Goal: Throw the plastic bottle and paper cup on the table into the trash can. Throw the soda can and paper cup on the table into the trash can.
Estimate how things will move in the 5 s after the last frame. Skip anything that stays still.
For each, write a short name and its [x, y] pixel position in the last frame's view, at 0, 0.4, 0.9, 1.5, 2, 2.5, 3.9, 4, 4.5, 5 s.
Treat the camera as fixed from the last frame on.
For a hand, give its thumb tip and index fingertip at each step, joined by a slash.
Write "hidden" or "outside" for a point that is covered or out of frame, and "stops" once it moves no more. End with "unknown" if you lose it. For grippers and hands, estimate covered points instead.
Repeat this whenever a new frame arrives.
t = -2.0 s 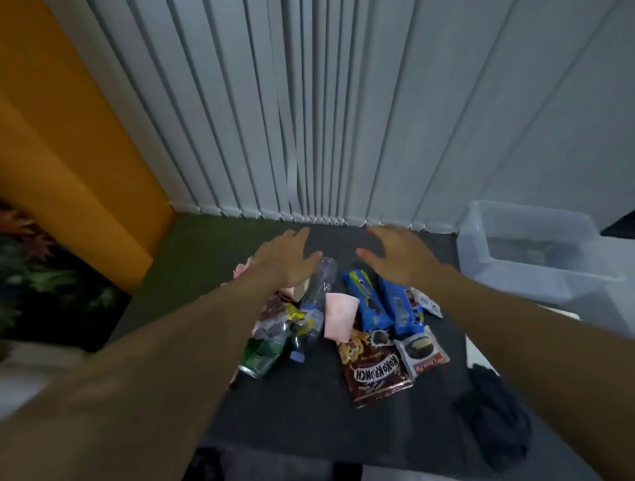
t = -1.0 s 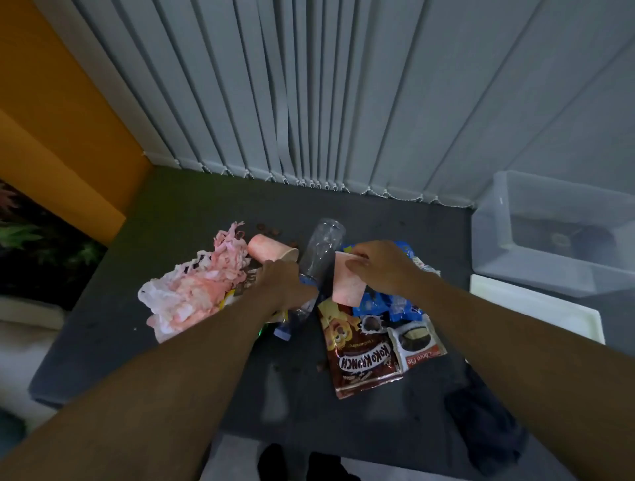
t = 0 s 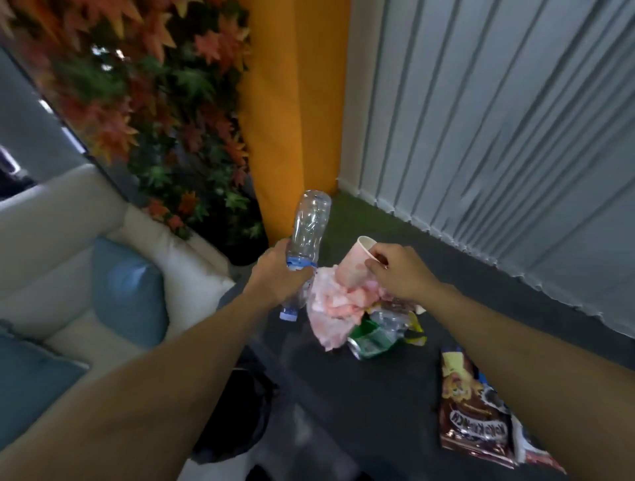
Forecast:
clear plastic bottle: [302, 253] [190, 310] [173, 386] [206, 412] [213, 426] [213, 426] hidden hidden hidden hidden
pink paper cup: [356, 262] [258, 291] [233, 356] [263, 403] [247, 419] stops
left hand: [313, 269]/[295, 245] [197, 320]/[180, 302] [173, 388]/[159, 384] [206, 410]/[196, 416] [190, 391]/[182, 383] [146, 347]/[140, 329] [363, 267]/[353, 240] [377, 274]/[366, 248] [387, 325]/[371, 319] [370, 345]/[369, 324]
right hand: [368, 263]/[378, 271] [247, 291]/[251, 293] [207, 356]/[212, 359] [234, 395]/[236, 395] [213, 381]/[221, 368] [170, 342]/[186, 320] [399, 276]/[411, 261] [414, 282]/[427, 267] [444, 311]/[441, 307] [437, 307]/[435, 294]

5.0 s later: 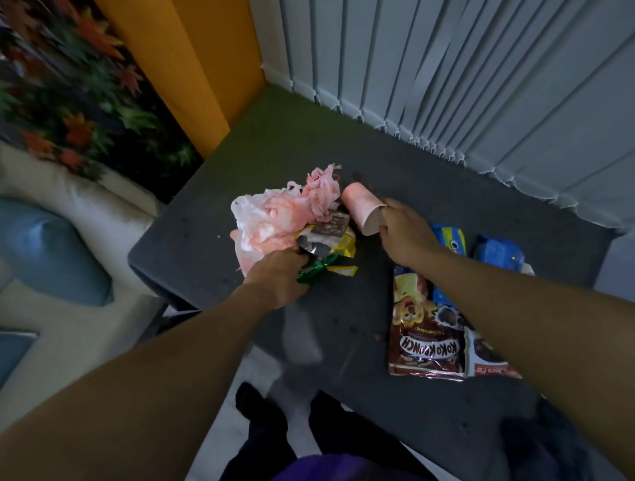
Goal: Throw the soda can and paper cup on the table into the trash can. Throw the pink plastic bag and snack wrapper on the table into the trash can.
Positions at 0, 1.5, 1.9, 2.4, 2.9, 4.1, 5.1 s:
pink paper cup: [364, 208] [243, 209] [185, 260] [196, 317] [216, 333] [220, 343] [220, 343]
crushed green soda can: [314, 268] [143, 253] [82, 310] [108, 346] [143, 342] hidden hidden
left hand: [307, 284]/[308, 259] [141, 291]/[140, 279] [86, 342]/[81, 339] [108, 368]/[103, 367] [146, 356]/[140, 350] [23, 292]/[16, 262] [220, 215]/[212, 175]
right hand: [386, 227]/[385, 211] [239, 201]/[222, 188] [149, 258]/[136, 250] [139, 323]/[140, 322] [165, 328]/[159, 326] [47, 292]/[78, 251] [267, 210]/[293, 178]

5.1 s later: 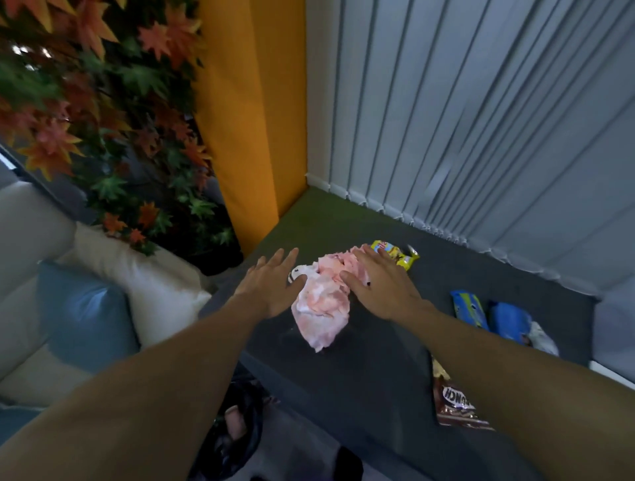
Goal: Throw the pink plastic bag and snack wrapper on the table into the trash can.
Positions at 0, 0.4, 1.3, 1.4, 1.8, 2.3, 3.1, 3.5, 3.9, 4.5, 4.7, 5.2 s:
pink plastic bag: [324, 296] [324, 296] [340, 287] [340, 284] [341, 284] [334, 293] [359, 267] [358, 280] [356, 289] [352, 269] [350, 267] [303, 292]
yellow snack wrapper: [394, 255] [394, 255] [381, 262] [384, 265] [380, 289] [373, 296] [405, 271] [417, 273] [412, 276] [408, 260] [405, 258] [361, 269]
left hand: [305, 274]/[296, 246] [341, 282]/[326, 247] [326, 290]/[331, 273] [327, 285]/[329, 269] [325, 283]/[331, 276] [318, 296]/[321, 282] [345, 260]/[342, 255] [367, 269]/[367, 250] [360, 283]/[361, 269] [351, 252]/[348, 249] [344, 255]/[341, 253] [293, 279]/[288, 272]
right hand: [343, 271]/[355, 250] [378, 269]/[382, 252] [389, 279]/[397, 249] [394, 277]/[397, 254] [390, 285]/[394, 261] [376, 306]/[376, 276] [417, 269]/[423, 263] [428, 274]/[436, 270] [422, 278]/[430, 276] [418, 260]/[425, 255] [417, 257]/[423, 253] [371, 267]/[378, 262]

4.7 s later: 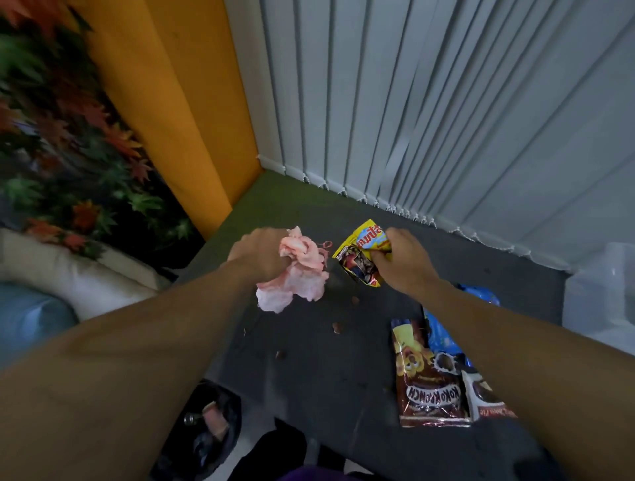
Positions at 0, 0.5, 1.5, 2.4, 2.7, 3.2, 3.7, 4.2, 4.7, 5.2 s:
pink plastic bag: [298, 269] [248, 294] [117, 419] [139, 455] [154, 458] [197, 416] [204, 415] stops
yellow snack wrapper: [362, 252] [311, 269] [133, 374] [151, 437] [165, 430] hidden hidden hidden hidden hidden
left hand: [292, 255]/[289, 252] [229, 290]/[225, 281] [33, 444]/[31, 434] [83, 478]/[81, 470] [103, 478]/[102, 470] [164, 431]/[155, 419] [167, 426]/[150, 407] [108, 424]/[92, 402] [53, 394]/[36, 363] [143, 310]/[126, 271]
right hand: [374, 251]/[381, 245] [323, 267]/[330, 259] [146, 369]/[151, 354] [159, 427]/[164, 414] [176, 427]/[175, 413] [193, 402]/[201, 376] [185, 403]/[193, 377] [136, 409]/[147, 376] [82, 385]/[106, 341] [179, 315]/[201, 273]

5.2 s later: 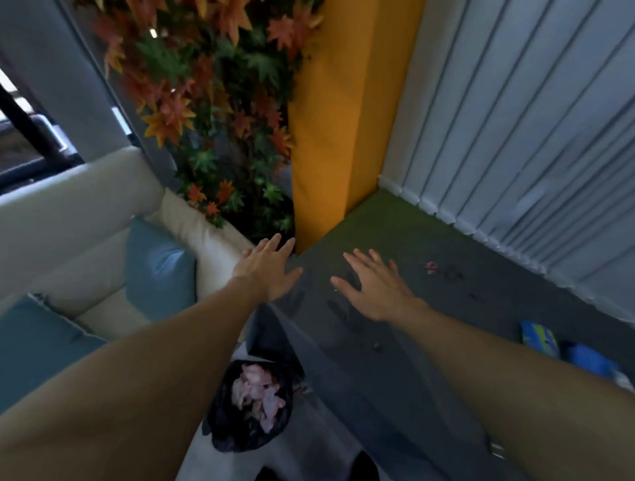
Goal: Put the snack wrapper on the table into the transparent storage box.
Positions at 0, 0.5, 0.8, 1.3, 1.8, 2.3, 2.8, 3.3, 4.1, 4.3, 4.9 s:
blue snack pack: [591, 361] [591, 361] [591, 361] [591, 361] [591, 361] [591, 361] [582, 374] [587, 378] outside outside outside
blue and yellow snack pack: [540, 339] [540, 339] [540, 339] [540, 339] [540, 339] [540, 339] [557, 363] [546, 361] outside outside outside
left hand: [304, 265]/[292, 233] [425, 263]/[416, 229] [473, 271]/[467, 237] [540, 303]/[550, 270] [596, 340]/[604, 305] [564, 353]/[555, 318] [555, 354]/[549, 320] [559, 368]/[550, 325] outside outside outside
right hand: [334, 276]/[345, 251] [460, 277]/[471, 256] [514, 289]/[530, 271] [605, 340]/outside outside [598, 381]/[612, 364] [566, 376]/[612, 363] [585, 384]/[621, 364] outside outside outside

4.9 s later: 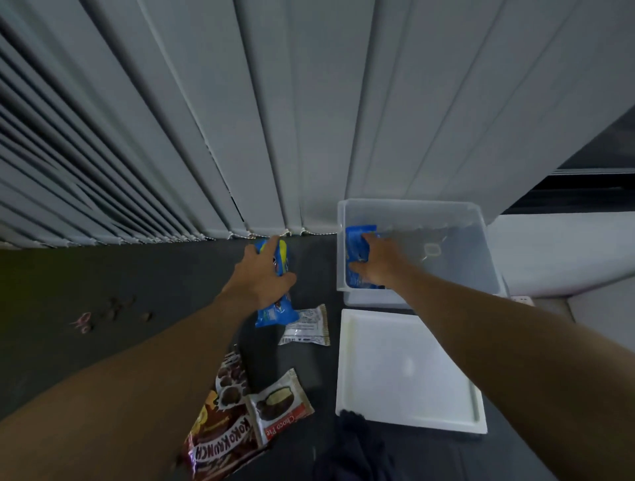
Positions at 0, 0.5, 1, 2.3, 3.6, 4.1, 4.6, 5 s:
blue and yellow snack pack: [275, 283] [274, 283] [312, 248] [391, 267] [394, 253] stops
left hand: [294, 273]/[276, 234] [292, 271]/[275, 235] [331, 236]/[314, 194] [405, 292]/[408, 240] [265, 293]/[249, 253] [212, 369]/[189, 326] [233, 390]/[210, 340] [283, 404]/[270, 354]
right hand: [350, 264]/[364, 236] [344, 289]/[361, 230] [409, 243]/[427, 211] [439, 251]/[476, 220] [321, 277]/[336, 239] [248, 344]/[255, 305] [283, 348]/[275, 307] [294, 335]/[284, 300]

